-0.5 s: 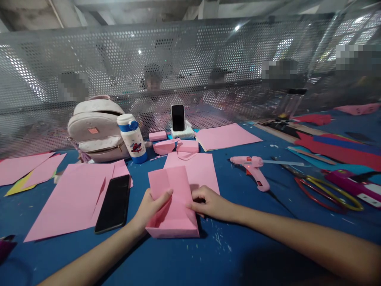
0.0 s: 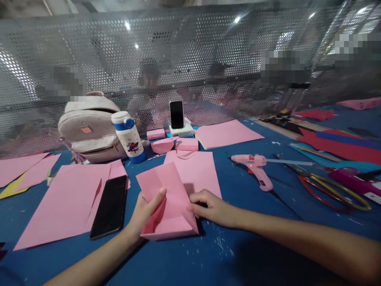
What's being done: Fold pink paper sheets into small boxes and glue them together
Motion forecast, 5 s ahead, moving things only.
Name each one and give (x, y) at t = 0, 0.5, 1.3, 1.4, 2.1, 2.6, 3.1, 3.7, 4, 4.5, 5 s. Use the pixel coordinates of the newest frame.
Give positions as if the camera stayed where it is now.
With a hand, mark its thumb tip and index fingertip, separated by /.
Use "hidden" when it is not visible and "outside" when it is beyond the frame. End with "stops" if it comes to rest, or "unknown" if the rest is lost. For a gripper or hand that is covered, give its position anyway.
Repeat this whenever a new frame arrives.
partly folded pink paper box: (168, 204) (168, 204) (170, 223) (170, 223) (171, 226) (170, 234) (171, 229) (188, 186) (186, 193) stops
left hand: (166, 187)/(167, 185) (165, 186)/(165, 184) (179, 201)/(179, 201) (179, 201)/(179, 201) (179, 206)/(171, 206) (181, 217)/(176, 217) (184, 212)/(182, 210) (195, 213)/(187, 177) (186, 202)/(190, 184) (185, 204)/(187, 183) (186, 206)/(188, 185)
right hand: (184, 209)/(200, 213) (185, 209)/(200, 215) (185, 214)/(179, 213) (183, 216)/(179, 215) (179, 219)/(177, 215) (185, 234)/(178, 232) (192, 238)/(181, 233) (192, 190)/(191, 194) (191, 198)/(193, 206) (190, 201)/(189, 213) (191, 216)/(178, 205)

